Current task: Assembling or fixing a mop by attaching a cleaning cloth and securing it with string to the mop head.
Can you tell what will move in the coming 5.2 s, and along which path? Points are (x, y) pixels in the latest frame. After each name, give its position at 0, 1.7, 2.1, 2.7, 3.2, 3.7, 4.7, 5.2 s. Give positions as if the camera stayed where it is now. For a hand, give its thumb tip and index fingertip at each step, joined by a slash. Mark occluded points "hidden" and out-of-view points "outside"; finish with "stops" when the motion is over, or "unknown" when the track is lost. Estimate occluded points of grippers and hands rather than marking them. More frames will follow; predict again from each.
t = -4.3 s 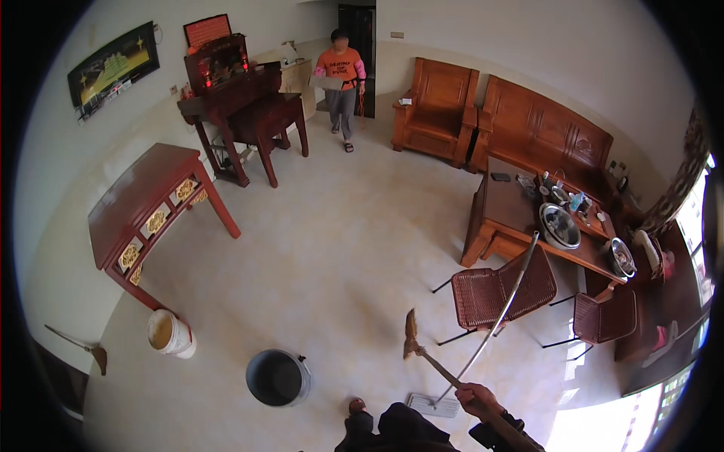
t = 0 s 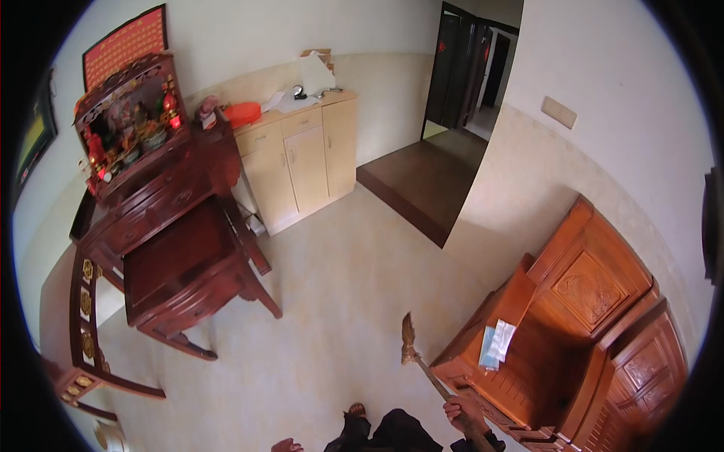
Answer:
straw broom with wooden handle: (430, 375) (425, 247) (439, 211) (440, 188) (445, 171) (466, 162) (488, 131) (472, 153)
left hand: (289, 439)/(292, 437) (412, 89)/(420, 92) (447, 65)/(450, 63) (455, 59)/(453, 56) (471, 72)/(472, 73) (447, 125)/(443, 124) (431, 129)/(431, 134) (436, 123)/(434, 127)
right hand: (451, 400)/(454, 400) (425, 248)/(424, 247) (443, 213)/(443, 213) (437, 188)/(437, 187) (450, 172)/(448, 172) (468, 161)/(466, 161) (488, 130)/(486, 131) (462, 151)/(461, 150)

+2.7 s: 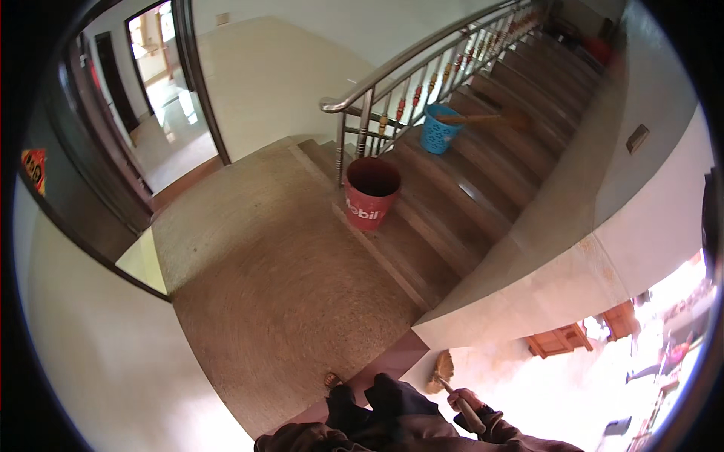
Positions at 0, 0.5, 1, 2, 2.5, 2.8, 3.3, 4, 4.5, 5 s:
straw broom with wooden handle: (446, 385) (418, 378) (426, 343) (318, 237) (348, 297) (415, 377) (446, 418) (425, 358) (404, 340) (391, 354)
left hand: outside (391, 348)/(409, 349) (239, 318)/(235, 327) (217, 335)/(223, 336) (204, 318)/(207, 322) (227, 313)/(229, 316) (309, 312)/(309, 315) (273, 342)/(274, 347) (246, 316)/(247, 323) (273, 293)/(266, 300)
right hand: (453, 392)/(454, 393) (416, 368)/(415, 370) (406, 331)/(405, 334) (337, 248)/(339, 253) (355, 326)/(355, 328) (405, 398)/(406, 400) (414, 442)/(416, 442) (414, 403)/(413, 394) (388, 389)/(385, 391) (369, 375)/(365, 377)

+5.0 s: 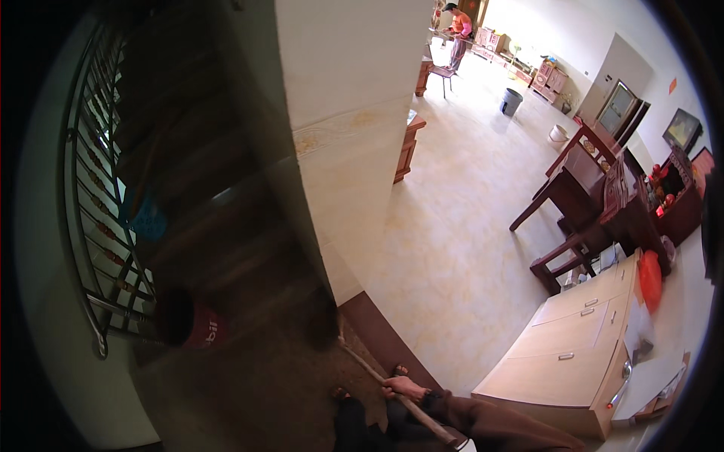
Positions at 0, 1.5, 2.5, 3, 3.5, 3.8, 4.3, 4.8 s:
straw broom with wooden handle: (360, 360) (483, 258) (505, 226) (492, 160) (508, 137) (511, 135) (489, 111) (494, 87)
left hand: outside (342, 337)/(341, 342) (398, 225)/(396, 232) (411, 159)/(410, 164) (427, 143)/(425, 149) (435, 139)/(435, 145) (431, 107)/(433, 108) (441, 100)/(442, 101)
right hand: (381, 383)/(383, 388) (491, 286)/(490, 284) (524, 240)/(517, 250) (502, 171)/(503, 171) (519, 150)/(520, 150) (519, 140)/(517, 140) (500, 116)/(501, 116) (503, 94)/(503, 94)

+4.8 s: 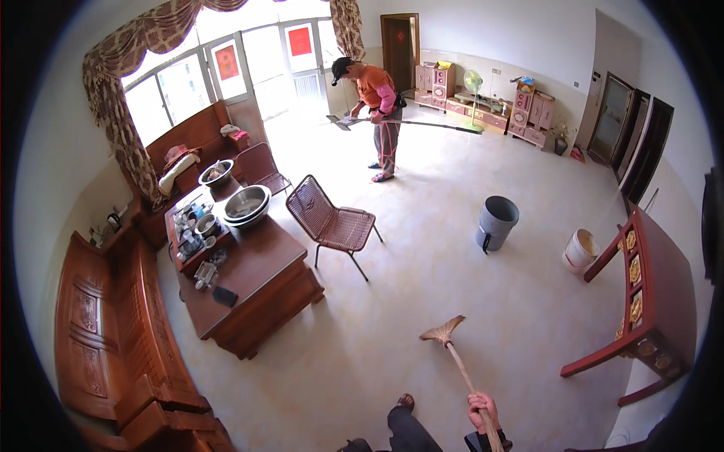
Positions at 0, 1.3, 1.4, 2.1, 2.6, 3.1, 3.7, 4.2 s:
straw broom with wooden handle: (458, 362) (441, 218) (437, 198) (444, 166) (452, 170) (451, 175) (468, 224) (458, 252)
left hand: (310, 450)/outside (347, 264)/(348, 268) (351, 257)/(352, 263) (366, 201)/(367, 205) (357, 161)/(357, 166) (355, 165)/(356, 169) (347, 174)/(346, 178) (355, 188)/(354, 190)
right hand: (479, 393)/(480, 396) (459, 220)/(461, 221) (453, 199)/(454, 201) (461, 168)/(459, 167) (467, 166)/(467, 167) (458, 171)/(459, 173) (461, 225)/(462, 228) (428, 255)/(439, 262)

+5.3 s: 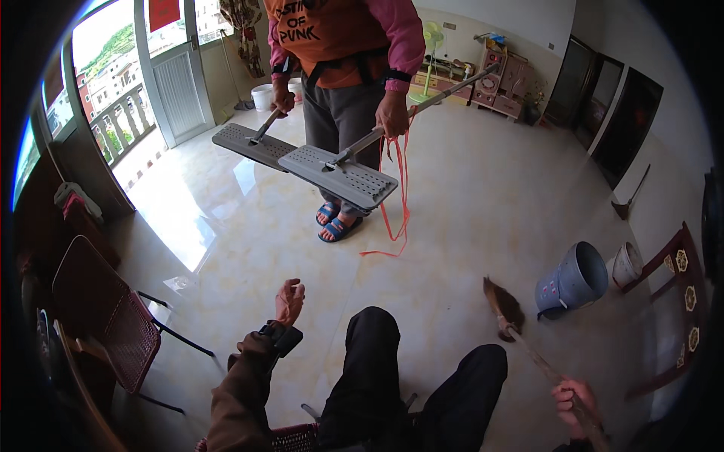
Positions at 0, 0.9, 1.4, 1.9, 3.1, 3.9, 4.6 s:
straw broom with wooden handle: (528, 349) (504, 316) (461, 276) (449, 260) (454, 251) stops
grey flat mop with long metal handle: (373, 136) (373, 160) (360, 205) (379, 240) (487, 259) (501, 288) (502, 278)
left hand: (300, 285)/(298, 280) (358, 186)/(342, 186) (337, 251)/(322, 255) (323, 301)/(312, 298) (412, 301)/(413, 266) (424, 328)/(422, 318) (457, 325)/(431, 323)
right hand: (565, 384)/(562, 383) (518, 388)/(517, 389) (431, 341)/(436, 334) (432, 290)/(427, 296) (577, 194)/(561, 221) (542, 232)/(527, 262) (537, 213)/(522, 248)

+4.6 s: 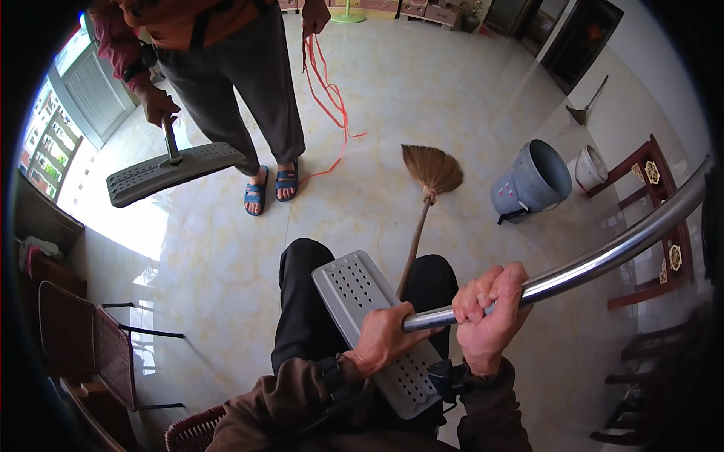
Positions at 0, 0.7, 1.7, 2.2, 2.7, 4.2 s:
grey flat mop with long metal handle: (475, 310) (469, 315) (504, 307) (512, 337) (511, 339) (505, 351)
left hand: (435, 327)/(410, 324) (421, 343)/(415, 339) (448, 354)/(449, 333) (433, 373)/(431, 354) (427, 369)/(427, 350) (399, 348)/(406, 332)
right hand: (516, 265)/(497, 293) (501, 268)/(494, 300) (543, 257)/(538, 284) (577, 309)/(571, 321) (586, 312)/(574, 327) (591, 353)/(571, 362)

